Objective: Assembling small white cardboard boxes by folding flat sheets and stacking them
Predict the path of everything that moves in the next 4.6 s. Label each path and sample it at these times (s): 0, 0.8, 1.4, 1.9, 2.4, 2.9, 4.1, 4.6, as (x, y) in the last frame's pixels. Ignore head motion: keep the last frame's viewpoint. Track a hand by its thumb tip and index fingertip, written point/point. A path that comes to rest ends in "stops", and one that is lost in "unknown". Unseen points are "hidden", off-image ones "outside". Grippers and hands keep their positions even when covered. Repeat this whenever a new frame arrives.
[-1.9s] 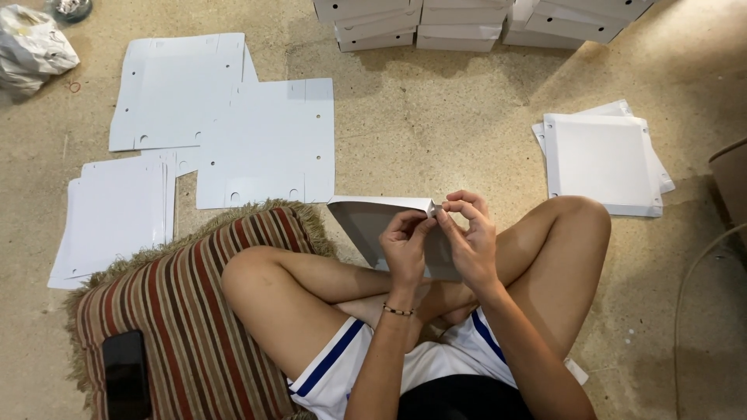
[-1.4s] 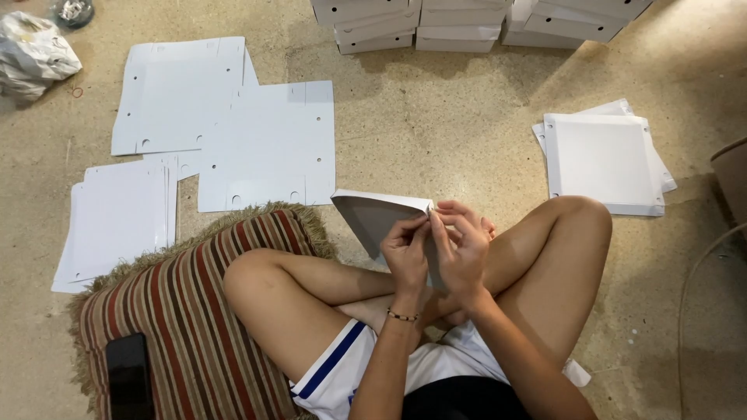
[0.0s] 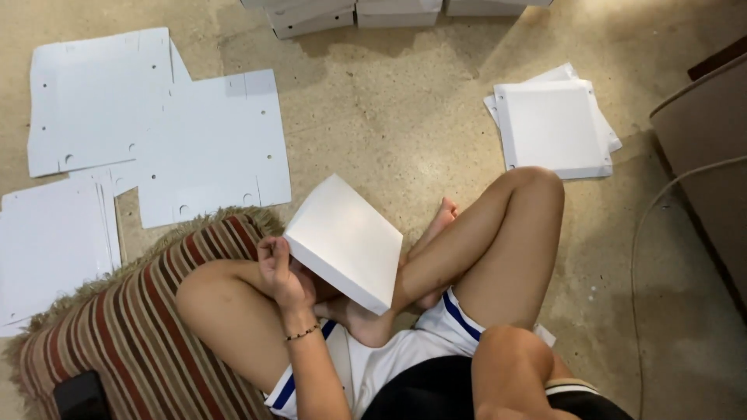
white cardboard box lid: (345, 243) (354, 239) (381, 232) (444, 113) (432, 98) stops
white and grey cardboard box base with holes: (212, 148) (212, 148) (212, 148) (212, 148) (212, 148) (212, 148) (173, 83) (325, 122)
left hand: (277, 240)/(274, 245) (285, 242)/(282, 247) (289, 234)/(283, 227) (255, 194)/(242, 188) (291, 216)/(272, 205) (334, 235)/(323, 215) (191, 189)/(206, 181) (272, 226)/(267, 219)
right hand: (501, 280)/(470, 269) (412, 215)/(419, 183) (395, 210)/(399, 199) (467, 116)/(486, 114) (310, 183)/(327, 164) (265, 191)/(304, 170) (157, 54)/(145, 33) (275, 233)/(274, 235)

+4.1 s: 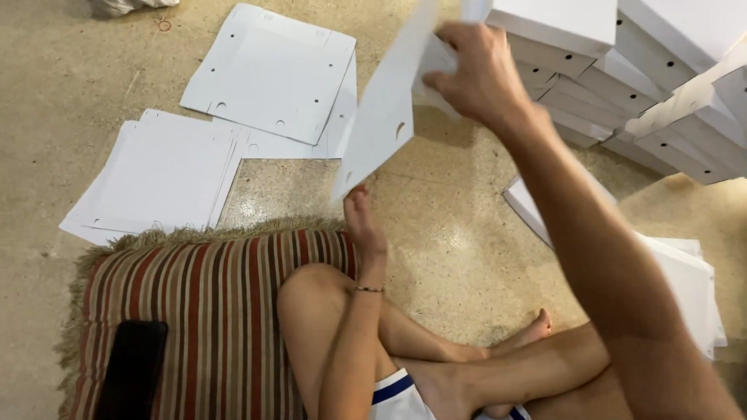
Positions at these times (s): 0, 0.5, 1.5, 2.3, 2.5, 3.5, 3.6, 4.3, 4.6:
white and grey cardboard box base with holes: (391, 96) (490, 186) (467, 229) (458, 229) (454, 226) (452, 220) (450, 220) (451, 220) (460, 223)
left hand: (361, 195)/(369, 191) (398, 259)/(392, 247) (459, 290)/(448, 287) (483, 313)/(477, 297) (476, 310)/(470, 302) (475, 322)/(476, 308) (474, 322)/(478, 308) (476, 319)/(477, 318) (482, 320)/(481, 316)
right hand: (434, 80)/(438, 60) (414, 272)/(410, 273) (473, 312)/(466, 307) (477, 308)/(476, 305) (471, 308)/(473, 306) (478, 319)/(482, 323) (478, 319)/(482, 324) (477, 322)/(482, 321) (480, 324)/(489, 319)

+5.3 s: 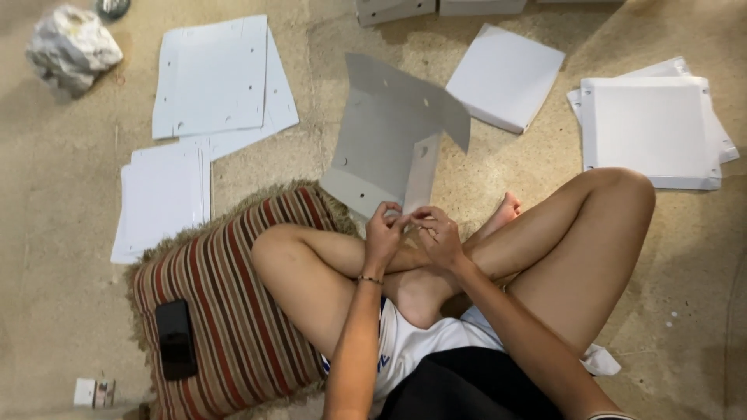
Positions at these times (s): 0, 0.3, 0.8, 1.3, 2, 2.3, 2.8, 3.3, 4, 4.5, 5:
white and grey cardboard box base with holes: (385, 142) (408, 150) (415, 172) (415, 178) (403, 184) (402, 183) (402, 181) (393, 181) (397, 184) (434, 156) (417, 171)
left hand: (406, 216)/(402, 214) (426, 229)/(424, 225) (524, 168)/(485, 136) (437, 162)/(439, 138) (450, 196)/(454, 169) (457, 186)/(456, 170) (454, 182)/(453, 173) (456, 183)/(448, 172) (453, 184)/(450, 177) (468, 207)/(475, 204) (418, 239)/(419, 240)
right hand: (422, 224)/(411, 215) (441, 189)/(474, 172) (455, 183)/(467, 171) (465, 180)/(468, 170) (464, 178)/(466, 176) (460, 179)/(463, 178) (455, 182)/(459, 180) (452, 196)/(448, 172) (557, 371)/(569, 342) (555, 188)/(590, 161) (474, 172)/(477, 148)

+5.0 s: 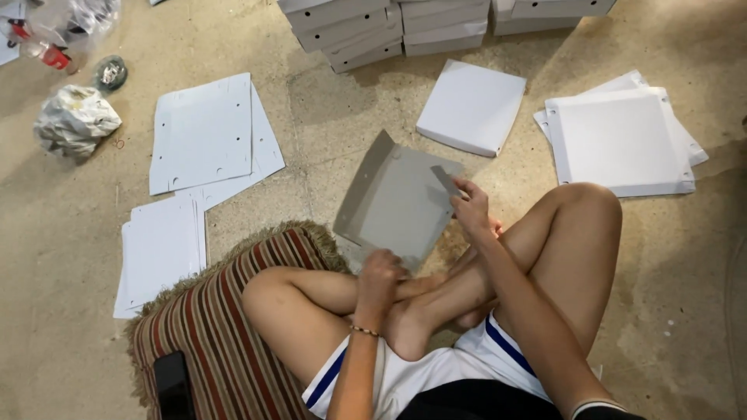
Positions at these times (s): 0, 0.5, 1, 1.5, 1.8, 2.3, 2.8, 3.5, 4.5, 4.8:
white and grey cardboard box base with holes: (397, 204) (375, 181) (376, 195) (376, 199) (362, 209) (359, 210) (354, 214) (381, 227) stops
left hand: (404, 270)/(405, 271) (429, 207)/(419, 194) (403, 220)/(405, 222) (410, 223)/(406, 224) (409, 226)/(405, 225) (409, 228)/(404, 225) (409, 229)/(404, 226) (425, 247)/(423, 250) (415, 207)/(417, 192) (415, 210)/(415, 193)
right hand: (452, 199)/(452, 177) (455, 205)/(448, 195) (426, 216)/(432, 216) (427, 229)/(431, 233) (413, 242)/(416, 243) (413, 241)/(415, 242) (408, 246)/(406, 243) (421, 210)/(428, 200) (424, 218)/(422, 202) (423, 217)/(422, 203)

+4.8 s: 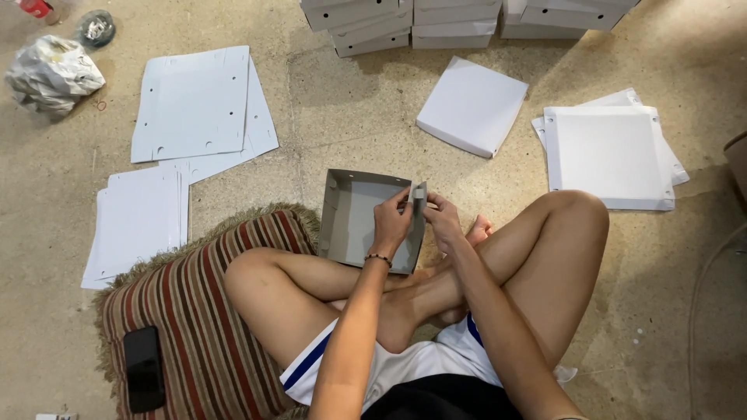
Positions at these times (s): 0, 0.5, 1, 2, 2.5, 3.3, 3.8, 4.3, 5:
white cardboard box lid: (473, 105) (473, 105) (473, 105) (473, 105) (473, 105) (465, 96) (461, 94) (458, 84) (461, 77)
white and grey cardboard box base with holes: (371, 220) (370, 220) (371, 219) (371, 209) (371, 192) (376, 183) (377, 186) (379, 182) (386, 173)
left hand: (408, 202)/(410, 186) (408, 202)/(409, 185) (416, 203)/(416, 188) (433, 181)/(421, 176) (321, 196)/(309, 192) (345, 192)/(332, 180) (345, 192)/(335, 179) (343, 192)/(333, 179) (345, 178)/(331, 172)
right hand: (415, 210)/(415, 197) (413, 212)/(416, 195) (422, 197)/(423, 195) (433, 189)/(428, 185) (477, 130)/(508, 122) (482, 115)/(524, 110) (483, 86)/(503, 120) (442, 116)/(499, 78) (474, 109)/(465, 76)

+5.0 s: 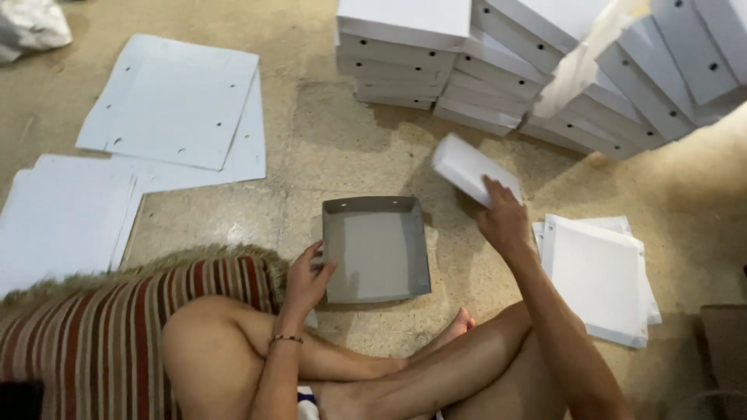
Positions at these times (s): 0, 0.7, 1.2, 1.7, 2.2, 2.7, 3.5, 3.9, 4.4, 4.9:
white cardboard box lid: (474, 171) (373, 242) (391, 238) (377, 245) (382, 244) (383, 242) (383, 241) (386, 241) (384, 253) (382, 259)
white and grey cardboard box base with holes: (376, 250) (362, 308) (384, 297) (384, 297) (384, 297) (384, 297) (384, 297) (384, 297) (386, 296) (383, 303)
left hand: (334, 259)/(319, 243) (323, 274)/(321, 245) (351, 272)/(332, 238) (338, 270)/(310, 249) (333, 274)/(316, 277) (337, 277)/(328, 281) (361, 224)/(335, 202) (373, 206)/(353, 186) (380, 208)/(351, 199) (374, 212)/(350, 204)
right hand: (484, 214)/(483, 180) (397, 306)/(374, 295) (422, 275)/(446, 249) (408, 271)/(431, 245) (414, 273)/(431, 274) (422, 276)/(427, 276) (422, 231)/(448, 206) (425, 206)/(438, 189) (427, 205)/(428, 203) (425, 209)/(422, 210)

